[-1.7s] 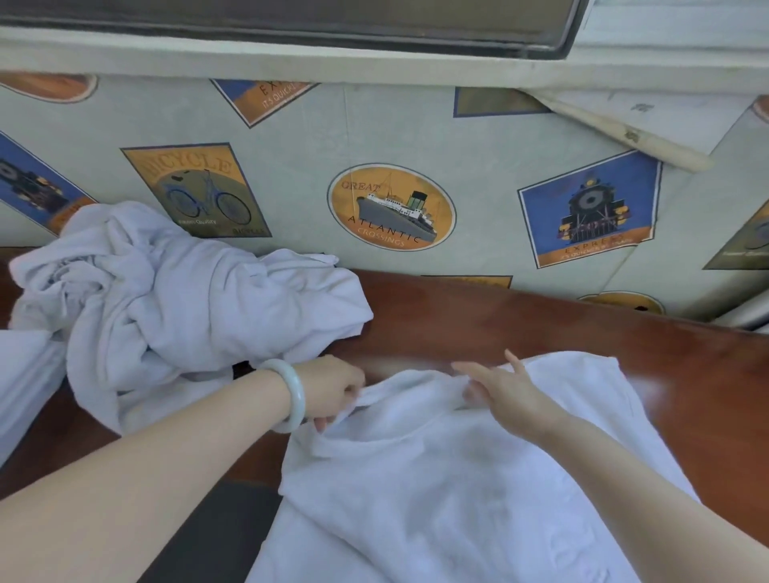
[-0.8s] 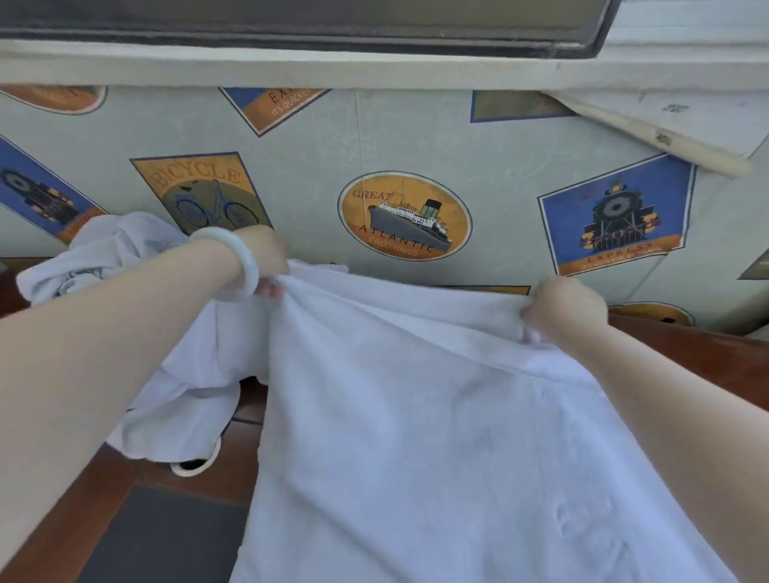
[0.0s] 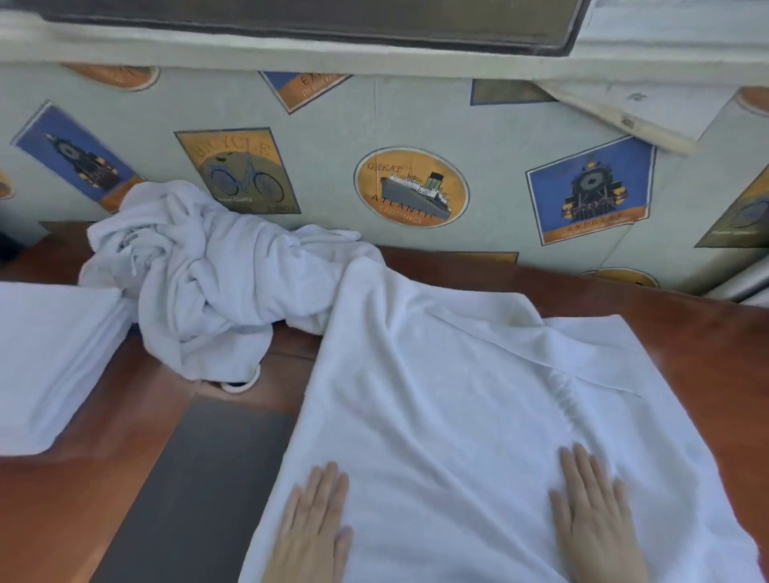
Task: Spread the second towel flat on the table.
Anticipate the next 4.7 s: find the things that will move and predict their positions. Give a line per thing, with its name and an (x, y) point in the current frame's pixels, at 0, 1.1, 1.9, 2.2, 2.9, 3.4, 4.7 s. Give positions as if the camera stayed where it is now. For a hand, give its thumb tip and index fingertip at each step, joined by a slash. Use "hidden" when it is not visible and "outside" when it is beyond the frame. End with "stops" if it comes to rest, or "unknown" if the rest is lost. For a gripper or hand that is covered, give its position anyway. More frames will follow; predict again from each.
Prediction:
white embossed bath towel: (475, 463) (520, 544) (476, 473) (496, 454) (547, 403) (560, 403) (522, 390)
left hand: (348, 511)/(343, 479) (351, 514)/(349, 485) (344, 318)/(356, 300) (525, 366)/(548, 356) (631, 371)/(651, 374) (635, 350)/(610, 360) (546, 328)/(541, 318)
right hand: (555, 476)/(570, 471) (558, 485)/(546, 475) (583, 356)/(557, 348) (681, 394)/(655, 375) (695, 369)/(704, 367) (690, 360)/(695, 376) (698, 337)/(694, 345)

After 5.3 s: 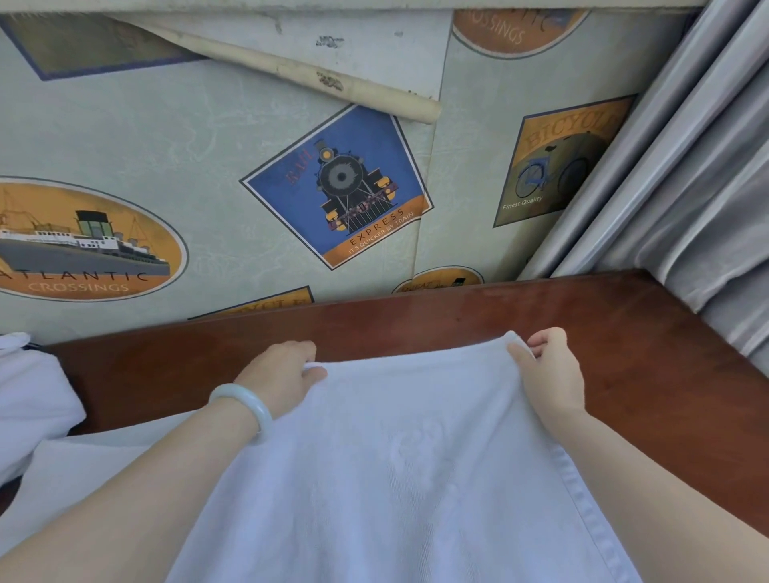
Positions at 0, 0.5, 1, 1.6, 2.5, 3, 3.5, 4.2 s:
white embossed bath towel: (336, 511) (355, 531) (362, 541) (342, 527) (333, 531) (327, 553) (327, 553) (313, 535)
left hand: (322, 364)/(302, 373) (407, 416)/(412, 369) (413, 417)/(412, 370) (455, 438)/(445, 381) (489, 458)/(476, 397) (396, 469)/(380, 429) (280, 520)/(269, 459) (92, 457)/(76, 454)
right hand: (514, 336)/(531, 346) (565, 479)/(590, 494) (607, 481)/(626, 495) (597, 450)/(599, 451) (597, 417)/(600, 427) (488, 428)/(502, 379) (378, 433)/(389, 391) (270, 451)/(282, 401)

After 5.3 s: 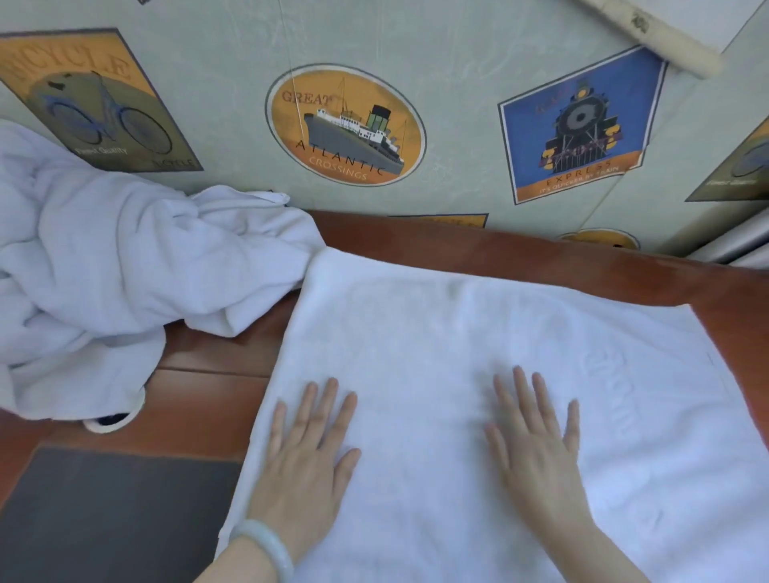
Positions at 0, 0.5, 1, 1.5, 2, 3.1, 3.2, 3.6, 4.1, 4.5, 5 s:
white embossed bath towel: (487, 463) (487, 463) (487, 463) (487, 463) (513, 552) outside outside outside outside outside outside
left hand: (352, 443)/(345, 404) (388, 558)/(383, 490) outside outside outside outside outside outside outside outside outside
right hand: (493, 421)/(500, 377) (495, 564)/(497, 501) outside outside outside outside outside outside outside outside outside

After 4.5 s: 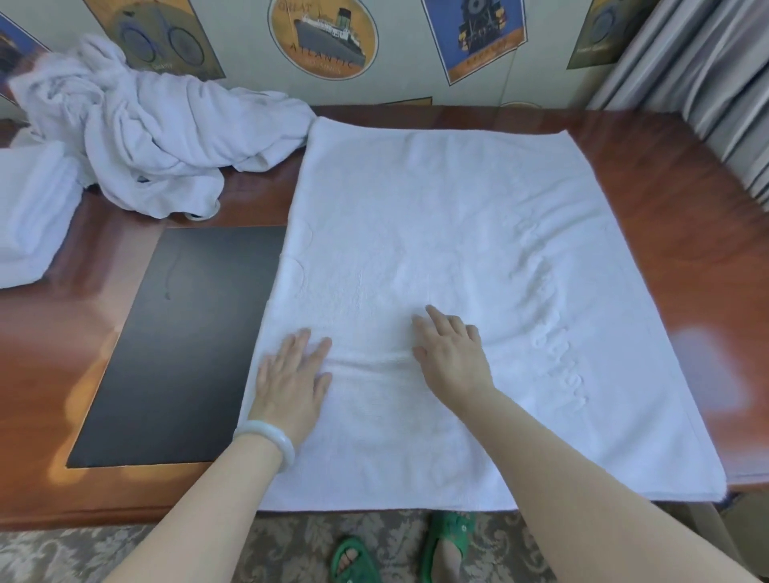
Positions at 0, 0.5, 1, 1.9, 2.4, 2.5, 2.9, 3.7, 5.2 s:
white embossed bath towel: (457, 295) (457, 295) (457, 295) (443, 284) (432, 284) (431, 284) (424, 289) (404, 289) (454, 307)
left hand: (325, 371)/(320, 334) (398, 393)/(398, 352) (446, 393)/(432, 360) (567, 417)/(570, 377) (624, 531)/(616, 492) (629, 517)/(625, 480) (557, 525)/(594, 523) (580, 525)/(612, 519) (403, 340)/(383, 324)
right hand: (422, 344)/(419, 313) (414, 360)/(420, 322) (625, 417)/(639, 386) (725, 491)/(733, 494) (740, 489)/(732, 493) (699, 493)/(685, 498) (653, 500)/(634, 492) (643, 510)/(636, 487) (567, 311)/(569, 315)

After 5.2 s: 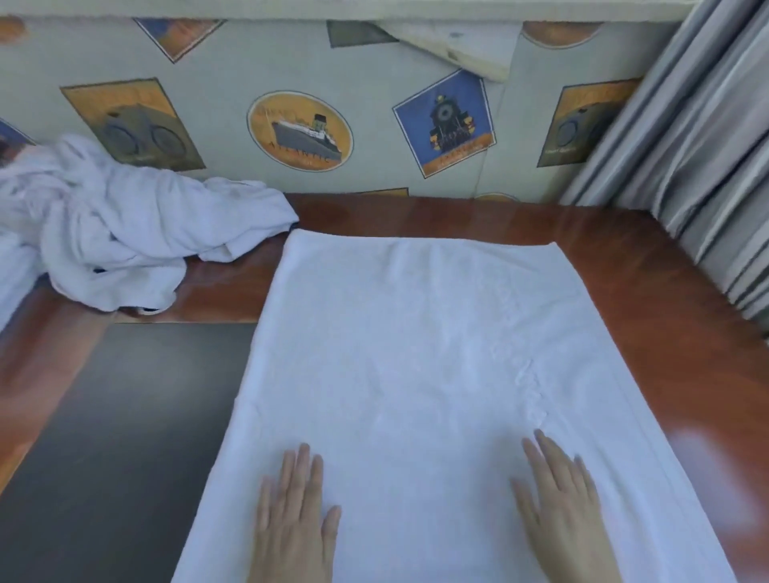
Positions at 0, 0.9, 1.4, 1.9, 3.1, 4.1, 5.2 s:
left hand: (336, 487)/(323, 454) (384, 345)/(377, 314) (384, 352)/(377, 321) (427, 295)/(423, 282) (330, 248)/(326, 231) (341, 261)/(333, 241) (379, 365)/(365, 354)
right hand: (525, 458)/(534, 449) (479, 349)/(488, 323) (477, 276)/(485, 262) (458, 291)/(452, 270) (412, 283)/(416, 265) (506, 267)/(515, 251) (477, 365)/(487, 342)

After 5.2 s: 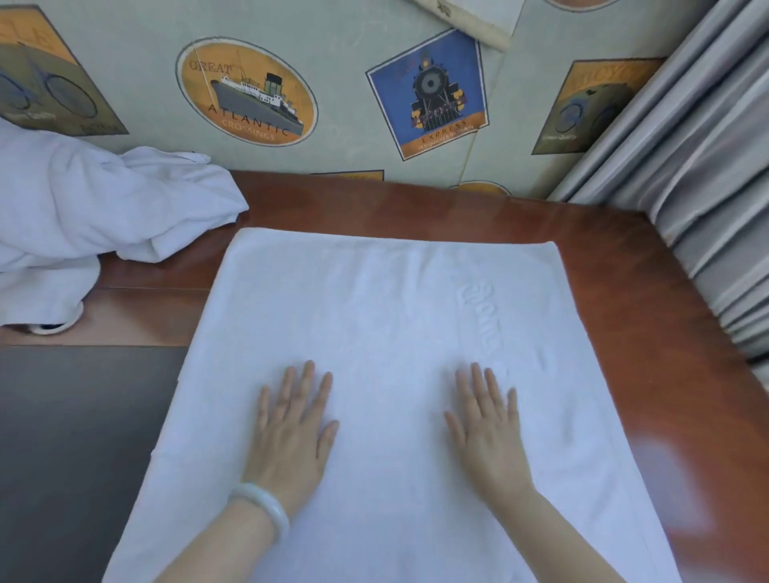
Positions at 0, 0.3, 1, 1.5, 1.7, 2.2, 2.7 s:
left hand: (334, 413)/(321, 388) (352, 443)/(341, 406) (351, 445)/(345, 395) (185, 463)/(173, 419) (255, 556)/(250, 492) outside outside
right hand: (451, 411)/(463, 376) (544, 435)/(553, 403) (529, 465)/(554, 438) (353, 520)/(368, 458) (354, 518)/(367, 457) (358, 514)/(368, 458) outside/(273, 581)

